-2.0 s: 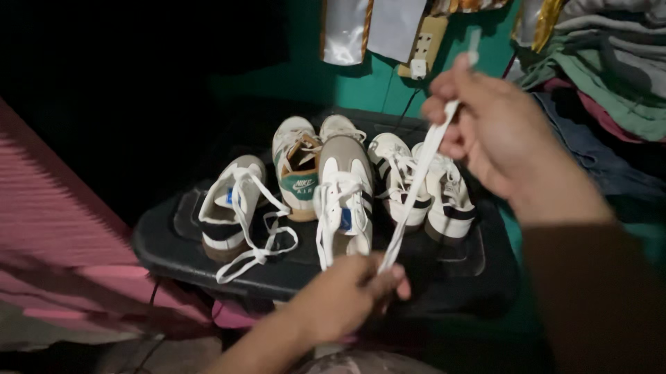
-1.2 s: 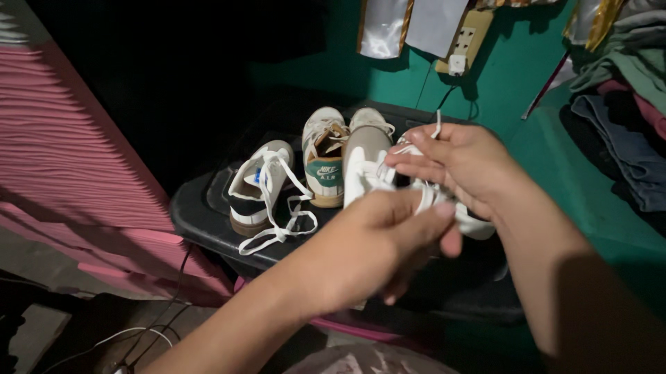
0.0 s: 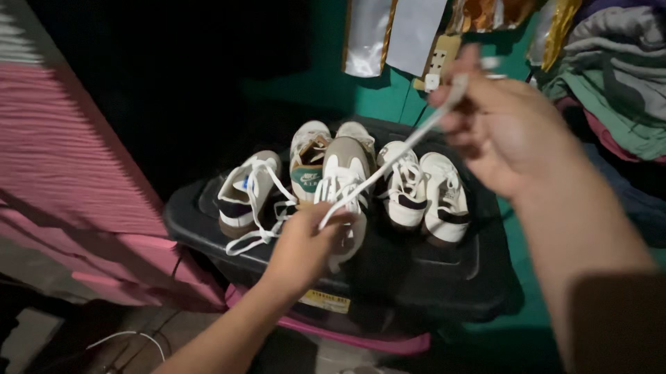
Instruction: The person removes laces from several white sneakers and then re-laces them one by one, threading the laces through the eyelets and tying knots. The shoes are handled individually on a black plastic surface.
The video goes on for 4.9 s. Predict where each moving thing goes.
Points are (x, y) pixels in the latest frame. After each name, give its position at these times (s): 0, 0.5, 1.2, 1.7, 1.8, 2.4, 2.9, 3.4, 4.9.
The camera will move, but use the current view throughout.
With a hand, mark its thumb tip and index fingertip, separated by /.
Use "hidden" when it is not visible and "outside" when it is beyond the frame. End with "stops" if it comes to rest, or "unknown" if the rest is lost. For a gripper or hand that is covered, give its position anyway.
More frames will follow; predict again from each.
white sneaker with grey toe cap: (342, 194) (342, 194) (342, 194) (352, 196) (363, 205) (340, 194) (337, 190) (336, 188) (329, 194)
white shoelace: (390, 164) (396, 207) (380, 223) (361, 221) (363, 224) (348, 219) (355, 182) (418, 132) (402, 186)
left hand: (340, 225)/(356, 224) (352, 184)/(366, 187) (375, 203)/(400, 208) (331, 188)/(354, 156) (346, 220)/(356, 169) (344, 225)/(330, 166) (356, 215)/(357, 146) (350, 280)/(372, 236) (364, 285)/(367, 298)
right hand: (474, 63)/(447, 86) (457, 98)/(447, 120) (361, 173)/(353, 191) (348, 166)/(355, 199) (352, 162)/(359, 196) (325, 167)/(336, 201) (373, 96)/(362, 104) outside (473, 51)/(447, 71)

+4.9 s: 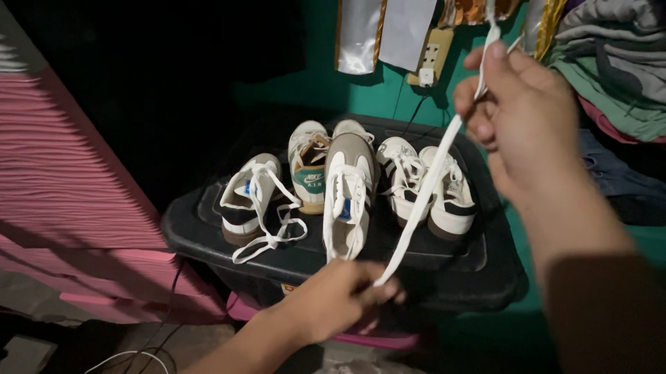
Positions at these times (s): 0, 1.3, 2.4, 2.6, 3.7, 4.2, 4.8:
white shoelace: (429, 185) (390, 231) (384, 208) (386, 205) (346, 187) (344, 189) (342, 191)
left hand: (394, 287)/(396, 301) (355, 208)/(330, 177) (338, 173)/(329, 189) (339, 173)/(339, 186) (346, 209)/(333, 188) stops
right hand: (498, 45)/(469, 66) (364, 201)/(364, 206) (367, 180)/(373, 189) (368, 180)/(374, 188) (355, 193)/(358, 185) stops

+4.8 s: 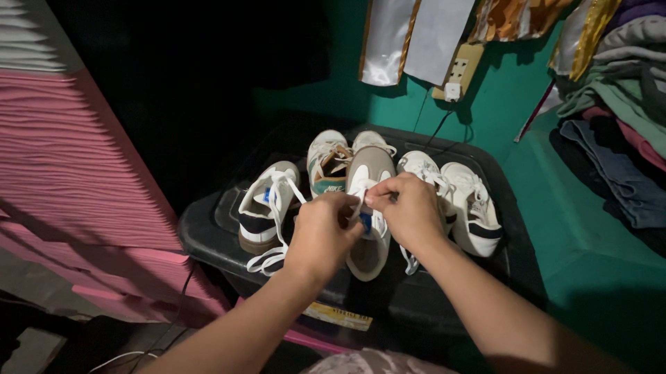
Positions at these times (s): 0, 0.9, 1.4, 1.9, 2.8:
white shoelace: (360, 203) (347, 194) (314, 217) (336, 210) (360, 194)
left hand: (360, 223)/(355, 202) (340, 194)/(340, 203) (271, 233)/(272, 244) (317, 216)/(314, 200) (358, 201)/(345, 206)

